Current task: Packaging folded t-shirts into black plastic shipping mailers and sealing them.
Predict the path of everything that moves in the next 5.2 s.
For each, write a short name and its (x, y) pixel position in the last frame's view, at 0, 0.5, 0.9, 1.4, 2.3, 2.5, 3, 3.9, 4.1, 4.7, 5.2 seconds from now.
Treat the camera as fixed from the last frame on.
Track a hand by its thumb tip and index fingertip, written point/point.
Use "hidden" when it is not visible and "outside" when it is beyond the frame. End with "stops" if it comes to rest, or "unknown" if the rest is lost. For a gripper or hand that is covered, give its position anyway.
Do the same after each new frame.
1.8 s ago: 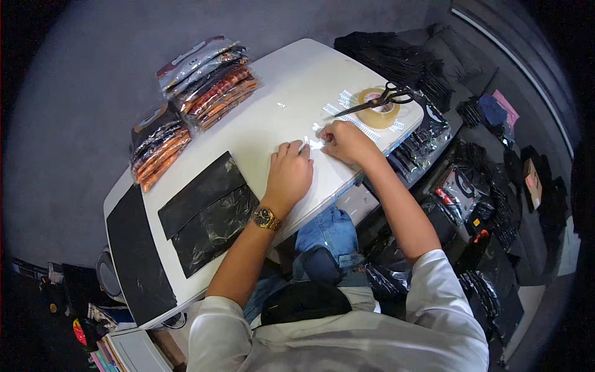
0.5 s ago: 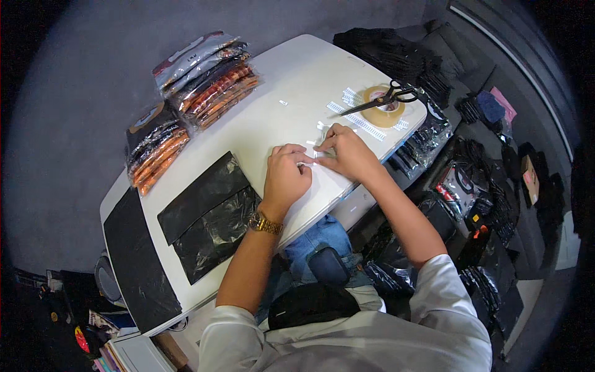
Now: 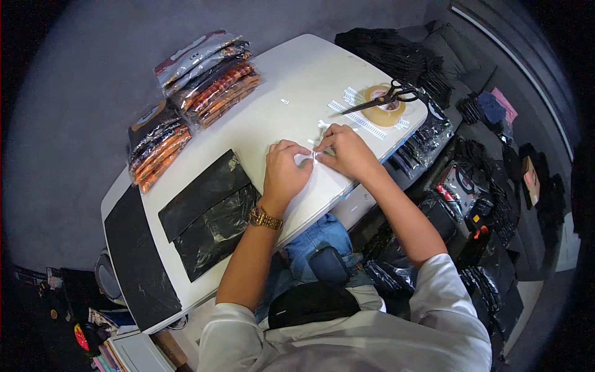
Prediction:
small white paper label: (312, 157) (317, 153) (273, 145) (203, 195) (207, 207) (207, 208) (207, 208) (206, 210) (205, 210) (203, 211) (200, 212)
left hand: (308, 161)/(307, 153) (316, 152)/(309, 151) (274, 149)/(276, 147) (186, 189)/(188, 188) (202, 211)/(203, 208) (202, 212)/(203, 208) (204, 213)/(203, 208) (202, 212)/(204, 208) (202, 213)/(203, 207) (195, 208)/(195, 204) (123, 211)/(136, 225)
right hand: (321, 159)/(320, 150) (321, 158)/(318, 138) (279, 162)/(280, 155) (218, 189)/(220, 187) (219, 199)/(221, 197) (219, 200)/(221, 197) (221, 203)/(219, 197) (220, 206)/(216, 199) (220, 206)/(216, 199) (218, 203)/(214, 195) (245, 181)/(257, 184)

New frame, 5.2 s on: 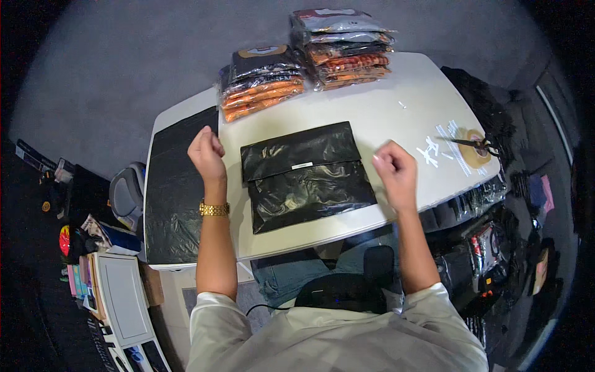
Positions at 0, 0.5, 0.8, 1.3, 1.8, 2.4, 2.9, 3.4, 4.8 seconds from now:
strip of clear tape: hidden hidden (422, 207) (429, 211) (375, 184) (303, 124) (299, 132) (305, 137) (302, 144)
left hand: (205, 127)/(212, 148) (385, 196)/(379, 196) (418, 210)/(422, 198) (421, 218)/(426, 215) (369, 188)/(375, 178) (297, 131)/(294, 113) (283, 133)/(289, 124) (273, 129)/(275, 121) (291, 147)/(287, 137)
right hand: (369, 157)/(377, 165) (429, 223)/(433, 225) (413, 231)/(428, 208) (408, 233)/(427, 206) (402, 219)/(406, 208) (309, 125)/(312, 110) (305, 137)/(307, 128) (312, 133)/(315, 132) (312, 151)/(309, 140)

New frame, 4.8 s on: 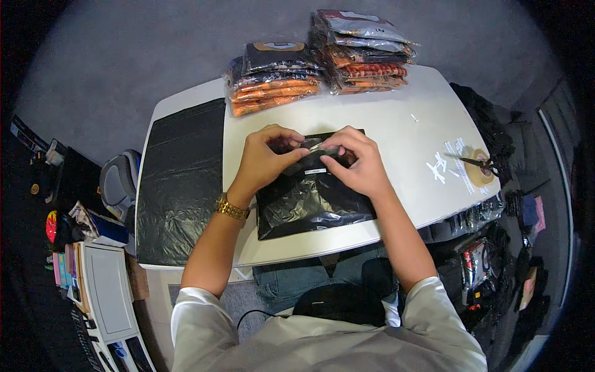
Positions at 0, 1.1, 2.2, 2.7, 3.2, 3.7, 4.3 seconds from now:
strip of clear tape: (315, 150) (315, 157) (317, 167) (317, 169) (316, 171) stops
left hand: (302, 152)/(299, 140) (304, 151)/(301, 149) (306, 164)/(305, 158) (305, 167)/(307, 161) (305, 170)/(305, 164) (300, 166)/(301, 151) (284, 193)/(301, 180)
right hand: (326, 158)/(324, 146) (328, 167)/(328, 161) (333, 177)/(331, 171) (334, 179)/(330, 172) (330, 181)/(328, 176) (331, 181)/(327, 175) (335, 181)/(331, 176)

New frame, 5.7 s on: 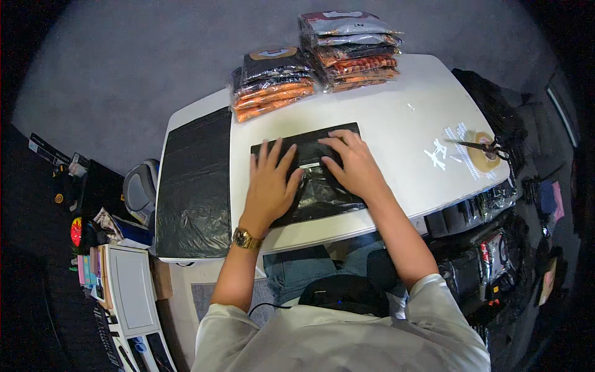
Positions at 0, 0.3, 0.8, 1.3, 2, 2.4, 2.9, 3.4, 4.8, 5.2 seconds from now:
filled black plastic mailer: (311, 176) (311, 176) (311, 176) (311, 176) (311, 176) (284, 171) (294, 163) (306, 165) (310, 163) (307, 159)
small white paper label: (309, 166) (309, 166) (309, 166) (309, 166) (309, 163) (288, 158) hidden hidden hidden hidden
strip of clear tape: (310, 166) (310, 166) (310, 166) (310, 166) (310, 164) (288, 159) hidden hidden hidden hidden
left hand: (298, 171)/(291, 148) (307, 172)/(295, 146) (273, 173)/(261, 154) (293, 155)/(283, 139) (261, 168)/(255, 180) (230, 139)/(229, 145) (320, 117)/(311, 127) (265, 129)/(257, 135) (272, 125)/(263, 133) (277, 128)/(272, 122)
right hand: (327, 160)/(324, 142) (318, 171)/(320, 142) (333, 165)/(337, 137) (318, 151)/(324, 129) (338, 130)/(342, 117) (342, 123)/(347, 113) (350, 115)/(339, 126) (355, 135)/(363, 126) (354, 117)/(362, 123) (343, 125)/(352, 112)

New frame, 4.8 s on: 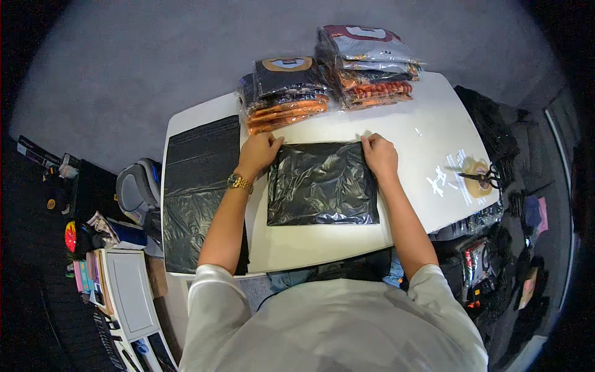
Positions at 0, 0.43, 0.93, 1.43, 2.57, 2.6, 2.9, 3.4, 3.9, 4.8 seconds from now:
filled black plastic mailer: (322, 183) (321, 183) (321, 183) (321, 183) (338, 186) (341, 185) (391, 166) (448, 116) (437, 121) (447, 117)
left hand: (282, 139)/(271, 145) (289, 145)/(282, 137) (299, 175)/(292, 144) (296, 201)/(288, 170) (287, 177)/(281, 187) (287, 175)/(282, 185) (336, 155)/(329, 164) (426, 102)/(422, 108) (412, 114)/(407, 117) (406, 186)/(396, 198)
right hand: (363, 137)/(369, 141) (354, 146)/(364, 133) (341, 182)/(351, 153) (337, 199)/(342, 172) (385, 172)/(388, 175) (387, 172)/(390, 174) (434, 151)/(436, 155) (475, 107)/(476, 110) (461, 121)/(463, 124) (449, 192)/(456, 200)

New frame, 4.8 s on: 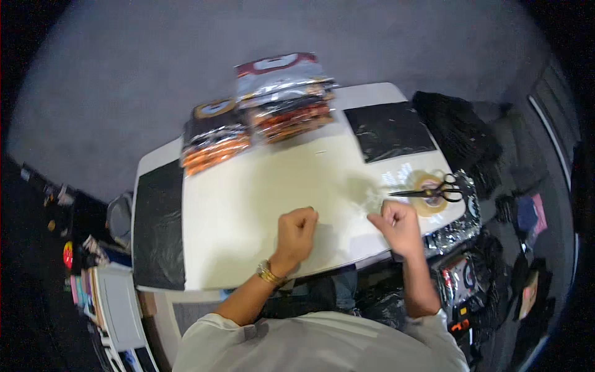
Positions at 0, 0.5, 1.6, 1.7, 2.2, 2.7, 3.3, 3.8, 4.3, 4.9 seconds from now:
left hand: (314, 214)/(306, 227) (237, 270)/(224, 244) (180, 268)/(179, 264) (180, 268)/(178, 264) (184, 284)/(178, 274) (184, 283)/(179, 275) (188, 282)/(182, 278) (187, 280)/(181, 277) (189, 284)/(184, 281) (183, 283)/(179, 281)
right hand: (368, 217)/(381, 225) (253, 258)/(221, 256) (198, 283)/(187, 267) (198, 283)/(189, 268) (198, 284)/(188, 268) (197, 284)/(189, 267) (198, 283)/(188, 268) (197, 283)/(181, 265) (198, 283)/(189, 270) (197, 282)/(185, 265)

